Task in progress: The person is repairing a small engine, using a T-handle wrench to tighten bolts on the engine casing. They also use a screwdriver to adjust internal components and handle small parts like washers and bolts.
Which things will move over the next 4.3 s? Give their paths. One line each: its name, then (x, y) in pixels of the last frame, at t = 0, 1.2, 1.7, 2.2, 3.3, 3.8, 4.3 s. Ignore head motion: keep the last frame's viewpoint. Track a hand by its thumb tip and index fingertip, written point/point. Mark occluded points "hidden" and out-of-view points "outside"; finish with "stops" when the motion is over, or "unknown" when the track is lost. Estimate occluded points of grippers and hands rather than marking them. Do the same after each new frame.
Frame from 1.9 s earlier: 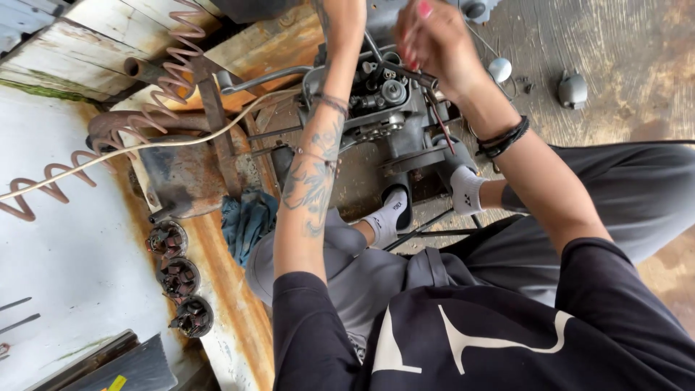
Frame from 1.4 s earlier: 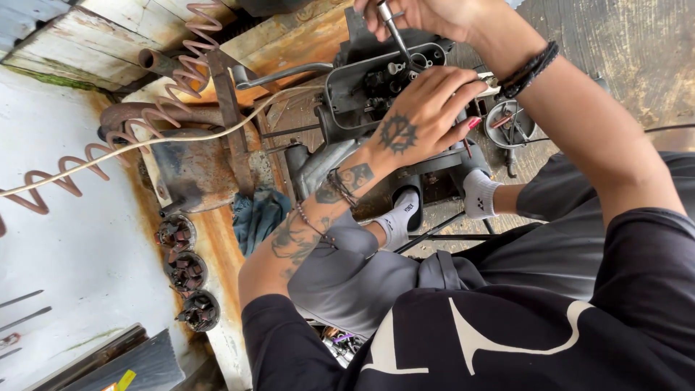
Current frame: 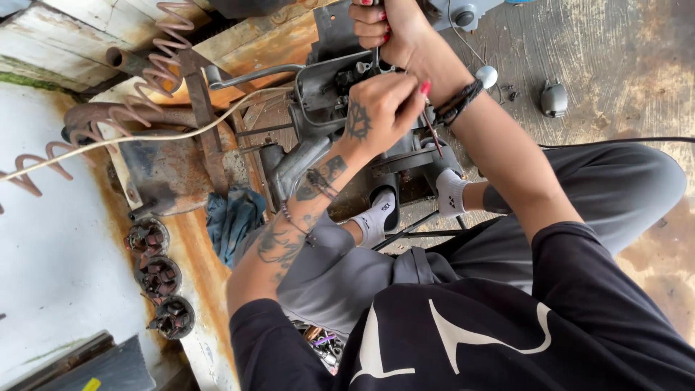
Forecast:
Y-shaped metal socket wrench: (378, 63) hidden (385, 64) (387, 58) hidden (470, 51) (502, 53)
left hand: (426, 86)/(410, 106) (383, 69)/(403, 86) unknown
right hand: outside/(373, 4) outside/(400, 19) (393, 46)/(394, 14) (401, 33)/(384, 31) unknown

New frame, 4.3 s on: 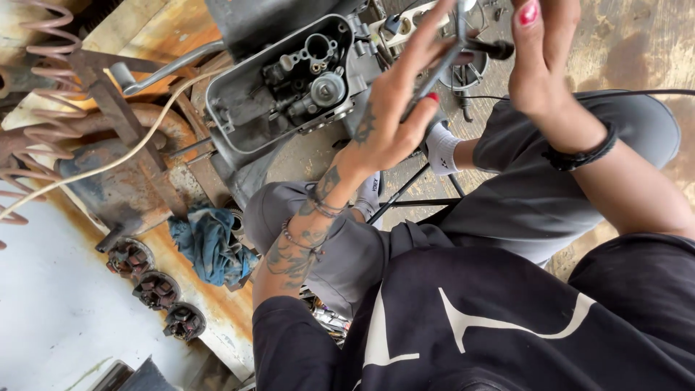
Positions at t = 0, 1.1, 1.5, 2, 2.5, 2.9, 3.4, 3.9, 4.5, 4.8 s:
Y-shaped metal socket wrench: (460, 43) (275, 7) (266, 5) outside (223, 24) (198, 48) (197, 80) (199, 44) (190, 43) (190, 29)
small dark bolt: hidden hidden hidden hidden (481, 71) (564, 53) (421, 175) (333, 3) (338, 20) (337, 30)
left hand: (435, 88)/(439, 13) (302, 100)/(241, 1) (297, 89)/(240, 5) (296, 89)/(243, 10) (262, 122)/(206, 36) (236, 139)/(197, 67) (147, 131)/(205, 93) (154, 81)/(196, 53) (135, 106)/(189, 77) (133, 91)/(186, 69)
right hand: (538, 4)/outside (482, 72)/(482, 61) (475, 67)/(471, 59) (470, 75)/(470, 67) (484, 61)/(483, 65) (574, 57)/(568, 58) (424, 182)/(423, 173) (343, 11)/outside (336, 28)/outside (337, 30)/(323, 23)

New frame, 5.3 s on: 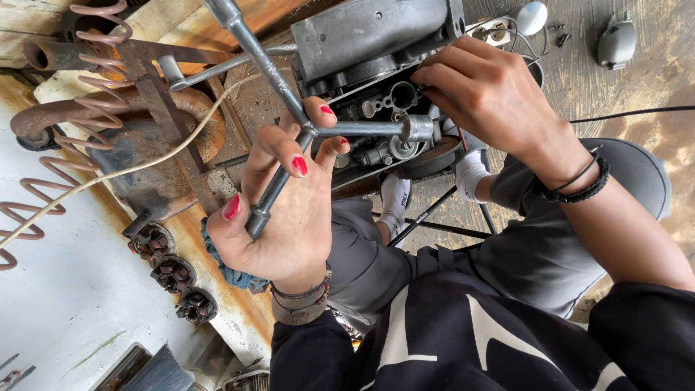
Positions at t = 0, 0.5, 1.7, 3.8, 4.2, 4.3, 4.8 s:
Y-shaped metal socket wrench: (309, 129) (305, 131) (288, 97) (333, 91) (373, 85) (400, 77) (465, 60)
small dark bolt: (419, 86) (439, 76) hidden hidden hidden hidden hidden
left hand: (241, 204)/(298, 180) (232, 206)/(300, 179) (214, 151)/(262, 160) (266, 166)/(316, 138) (316, 133)/(356, 110) (361, 106)/(384, 82) (433, 112)/(466, 68)
right hand: (422, 83)/(420, 78) (441, 83)/(434, 69) (431, 72)/(416, 69) unknown

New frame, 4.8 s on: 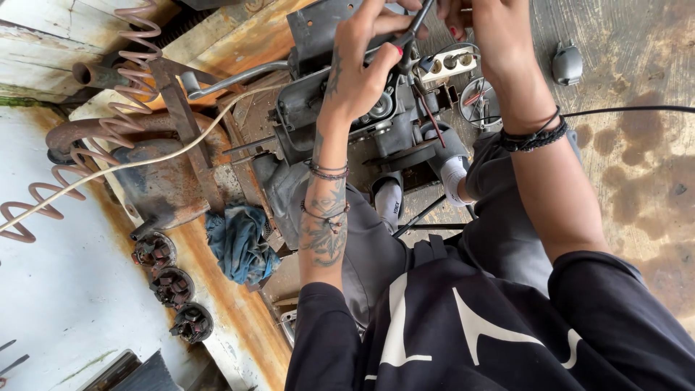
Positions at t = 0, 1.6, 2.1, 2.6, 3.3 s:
Y-shaped metal socket wrench: (418, 18) (407, 17) (417, 14) (419, 11) (393, 45)
left hand: (395, 46)/(415, 9) (405, 36)/(406, 9) (403, 24)/(416, 19) (379, 5)/outside outside

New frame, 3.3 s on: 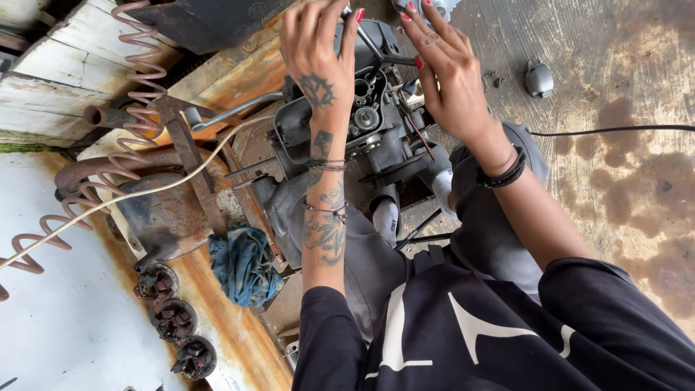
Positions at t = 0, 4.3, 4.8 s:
left hand: (359, 9)/outside (288, 41)/(290, 38) (284, 38)/(285, 46)

